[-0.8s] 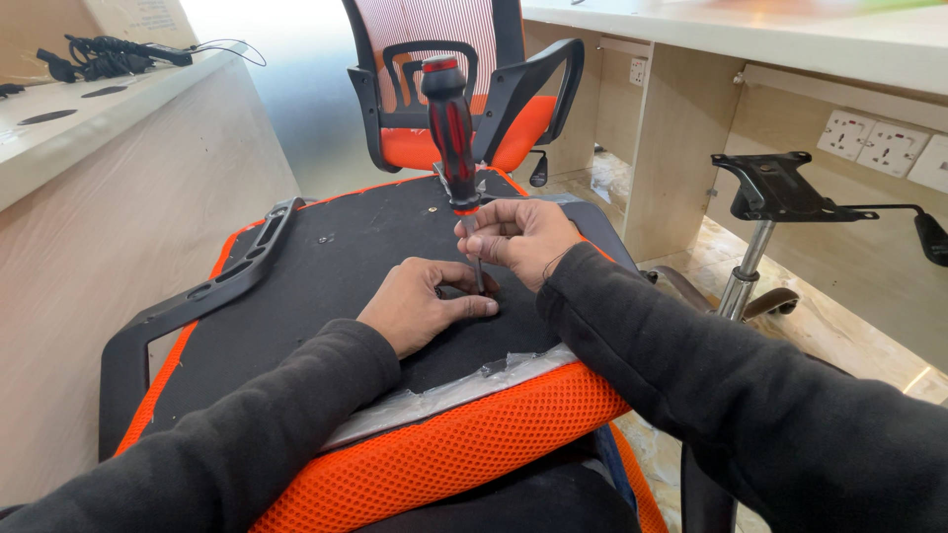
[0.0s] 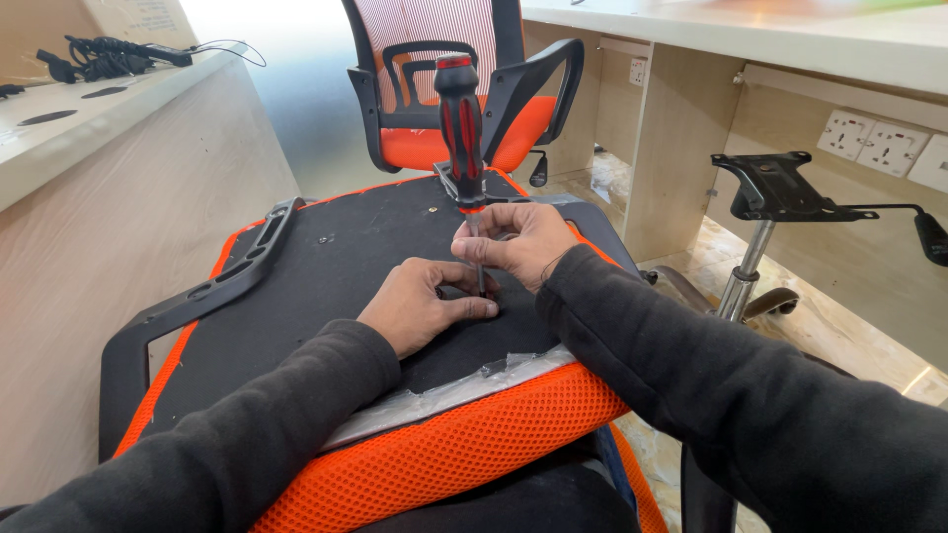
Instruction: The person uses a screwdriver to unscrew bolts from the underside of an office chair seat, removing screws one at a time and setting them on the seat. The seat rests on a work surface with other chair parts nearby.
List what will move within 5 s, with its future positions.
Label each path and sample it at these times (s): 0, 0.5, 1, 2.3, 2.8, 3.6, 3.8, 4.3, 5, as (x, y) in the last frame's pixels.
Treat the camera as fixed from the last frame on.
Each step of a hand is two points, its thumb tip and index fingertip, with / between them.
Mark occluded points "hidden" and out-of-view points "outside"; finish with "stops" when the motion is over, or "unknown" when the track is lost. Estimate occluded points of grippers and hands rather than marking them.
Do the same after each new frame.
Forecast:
red and black screwdriver: (468, 178) (458, 180) (475, 176) (462, 174) (478, 172) (473, 173) (471, 172) (492, 171) (480, 169)
left hand: (492, 311)/(493, 298) (493, 311)/(492, 300) (491, 312)/(492, 302) (492, 314)/(493, 298) (493, 315)/(494, 296) (493, 314)/(494, 299) (494, 314)/(496, 296) (496, 312)/(497, 293) (487, 290)/(492, 280)
right hand: (464, 248)/(466, 237) (464, 254)/(465, 237) (463, 254)/(471, 233) (465, 239)/(464, 225) (474, 237)/(473, 219) (468, 241)/(470, 226) (474, 238)/(474, 220) (487, 224)/(480, 211) (476, 236)/(469, 221)

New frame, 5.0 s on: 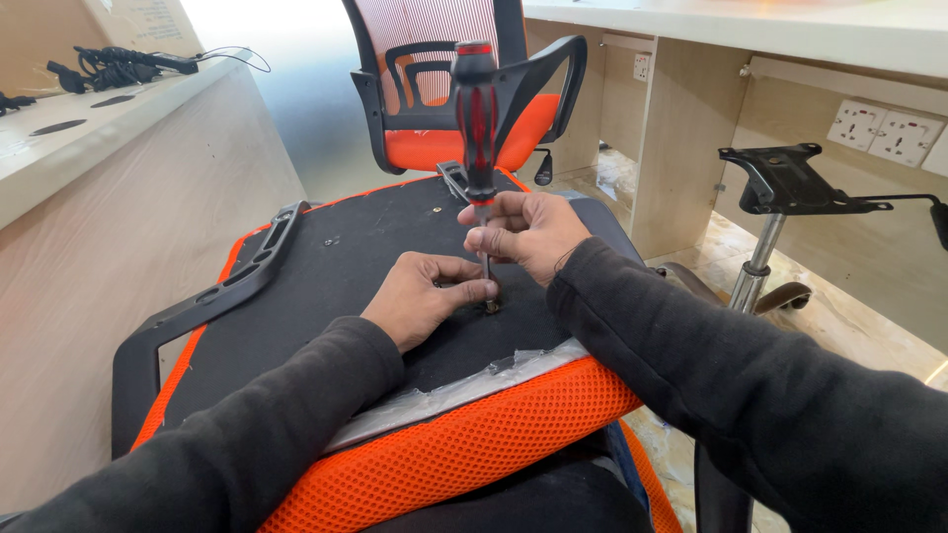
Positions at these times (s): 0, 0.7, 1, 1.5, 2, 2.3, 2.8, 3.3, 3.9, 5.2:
red and black screwdriver: (480, 170) (445, 176) (451, 175) (456, 174) (468, 170) (453, 173) stops

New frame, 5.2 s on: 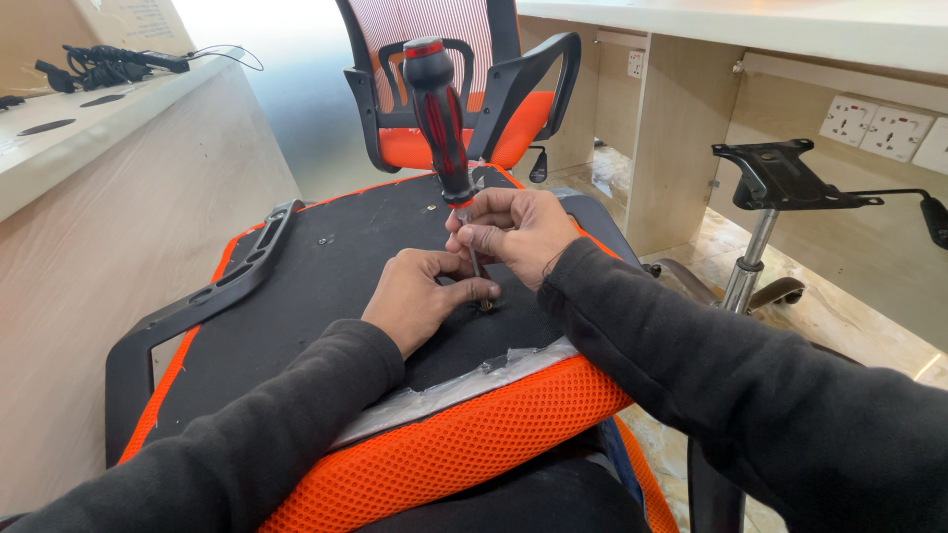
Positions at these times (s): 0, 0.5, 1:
red and black screwdriver: (453, 170) (471, 177) (476, 232)
left hand: (494, 291)/(487, 282) (464, 254)/(458, 268) (449, 272)/(441, 292)
right hand: (467, 233)/(457, 224) (455, 228)/(449, 231) (474, 300)/(462, 298)

